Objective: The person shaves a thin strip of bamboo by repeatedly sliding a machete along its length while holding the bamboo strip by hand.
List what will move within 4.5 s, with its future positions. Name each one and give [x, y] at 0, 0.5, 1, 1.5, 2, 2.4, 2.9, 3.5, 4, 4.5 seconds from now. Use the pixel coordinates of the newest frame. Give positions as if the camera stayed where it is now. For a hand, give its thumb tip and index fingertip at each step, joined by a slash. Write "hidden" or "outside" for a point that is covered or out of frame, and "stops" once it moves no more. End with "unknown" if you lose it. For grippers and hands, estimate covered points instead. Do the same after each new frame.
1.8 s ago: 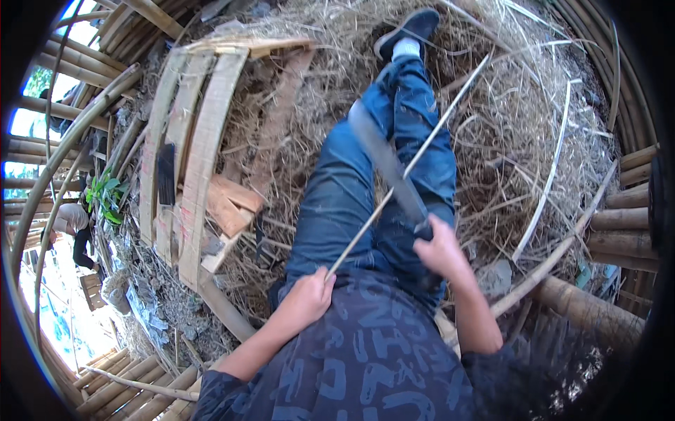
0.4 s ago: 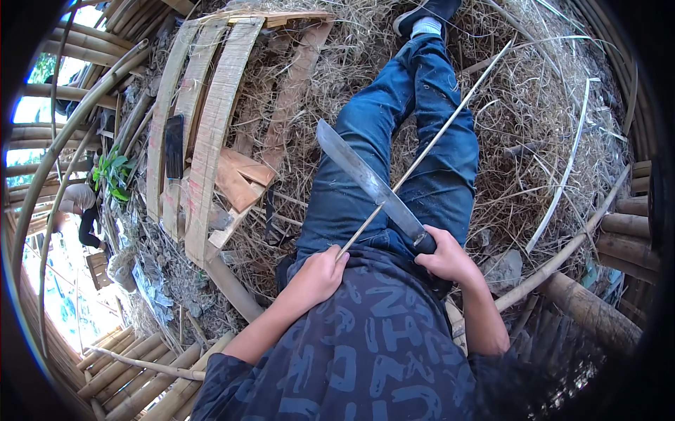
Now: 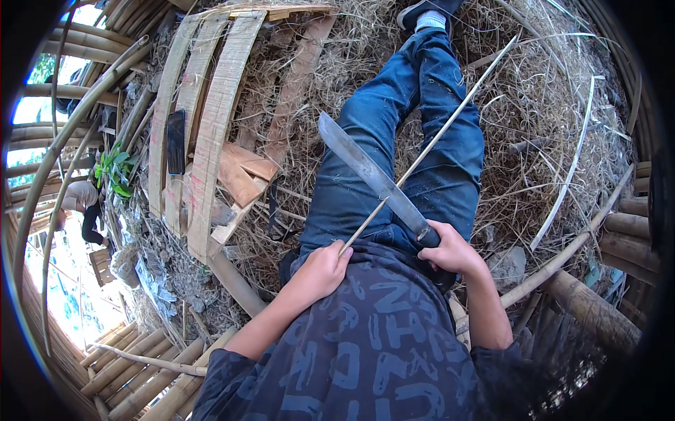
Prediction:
steel machete with black handle: [386, 188] [384, 189] [381, 188] [379, 193] [374, 198] [368, 207] [367, 204] [361, 186] [336, 168] [322, 159]
thin bamboo strip: [430, 145] [430, 145] [430, 145] [430, 145] [428, 146] [425, 150] [413, 162] [391, 165] [363, 144] [349, 133]
left hand: [350, 249]/[340, 256] [350, 249]/[341, 256] [350, 249]/[340, 257] [350, 248]/[340, 256] [350, 247]/[340, 255] [349, 247]/[340, 255] [335, 277]/[330, 255] [285, 286]/[278, 277] [249, 268]/[239, 260] [235, 256]/[224, 246]
right hand: [419, 256]/[414, 236] [427, 251]/[423, 223] [423, 250]/[417, 229] [423, 256]/[411, 234] [423, 260]/[411, 242] [422, 262]/[410, 241] [420, 266]/[406, 242] [415, 263]/[406, 244] [401, 254]/[387, 234] [389, 255]/[381, 234]

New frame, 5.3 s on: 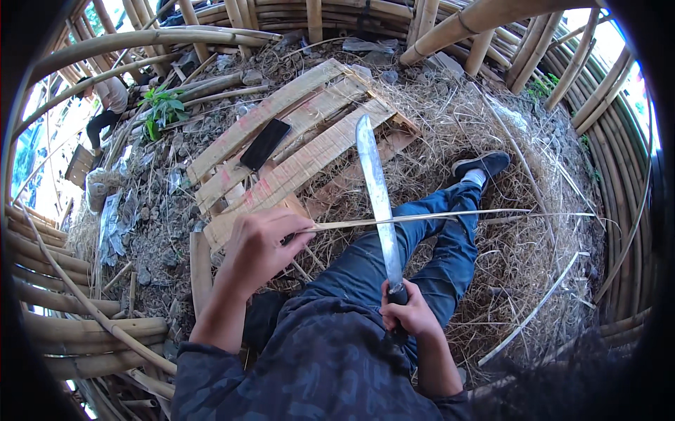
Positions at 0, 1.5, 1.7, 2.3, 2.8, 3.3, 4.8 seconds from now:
steel machete with black handle: [384, 218] [377, 227] [381, 225] [393, 229] [400, 237] [440, 242] [338, 280]
thin bamboo strip: [424, 217] [411, 230] [405, 234] [399, 239] [400, 231] [410, 235] [443, 261]
left hand: [308, 236]/[307, 226] [322, 254]/[317, 241] [326, 255]/[320, 243] [340, 270]/[330, 254] [334, 249]/[324, 233] [301, 260]/[297, 255] [365, 314]/[353, 312]
right hand: [379, 311]/[381, 292] [380, 340]/[378, 316] [376, 341]/[376, 318] [381, 353]/[381, 329] [390, 358]/[389, 339] [406, 328]/[415, 310] [393, 323]/[402, 311]

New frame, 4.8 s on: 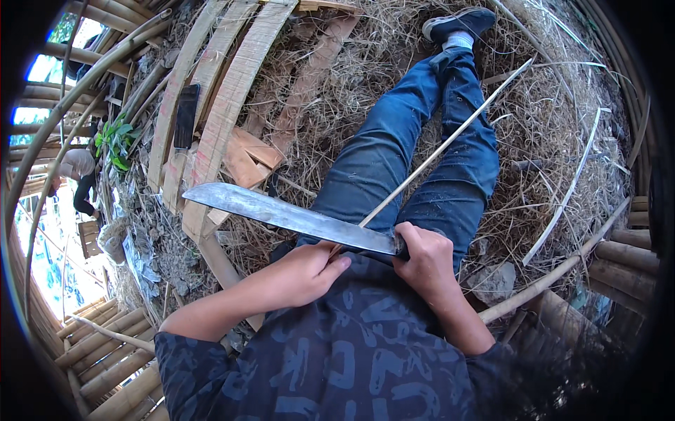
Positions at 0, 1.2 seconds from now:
right hand: [398, 250]/[402, 234] [384, 253]/[395, 238]

